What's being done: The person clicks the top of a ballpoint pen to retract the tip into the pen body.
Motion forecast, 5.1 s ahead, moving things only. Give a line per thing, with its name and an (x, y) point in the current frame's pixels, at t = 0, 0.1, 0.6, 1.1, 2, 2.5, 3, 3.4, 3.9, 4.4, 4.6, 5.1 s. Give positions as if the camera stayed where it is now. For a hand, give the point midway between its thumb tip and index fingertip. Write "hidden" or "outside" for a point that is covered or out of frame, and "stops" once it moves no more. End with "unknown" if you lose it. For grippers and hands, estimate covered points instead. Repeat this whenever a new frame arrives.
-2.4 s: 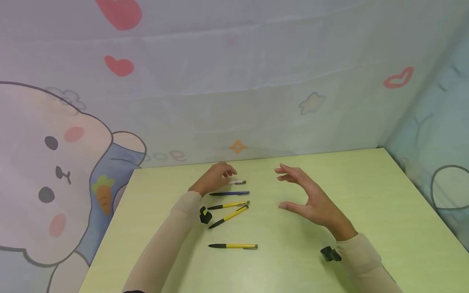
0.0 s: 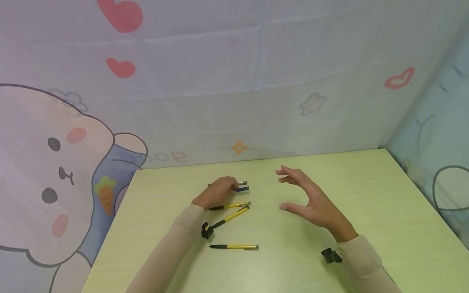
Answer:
blue ballpoint pen: (237, 190) (238, 188) (239, 182) (242, 186) (245, 191) (247, 194) (247, 197) (246, 198) (249, 198) (251, 197) (251, 197) (248, 194)
left hand: (235, 188) (235, 186) (240, 181) (244, 178) (245, 182) (246, 184) (247, 185) (247, 186) (248, 183) stops
right hand: (277, 186) (277, 185) (277, 184) (275, 182) (260, 183) (252, 187) (247, 188) (247, 188) (249, 187) stops

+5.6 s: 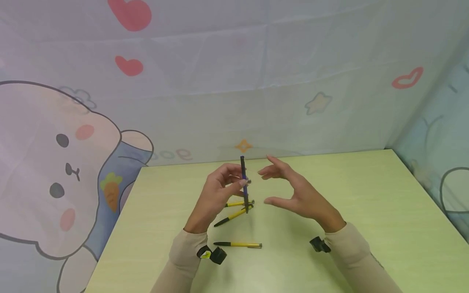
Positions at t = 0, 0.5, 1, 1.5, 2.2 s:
blue ballpoint pen: (245, 184) (235, 171) (232, 170) (233, 177) (233, 185)
left hand: (244, 175) (234, 162) (232, 160) (235, 168) (238, 179)
right hand: (263, 178) (271, 176) (271, 178) (277, 181) (279, 183)

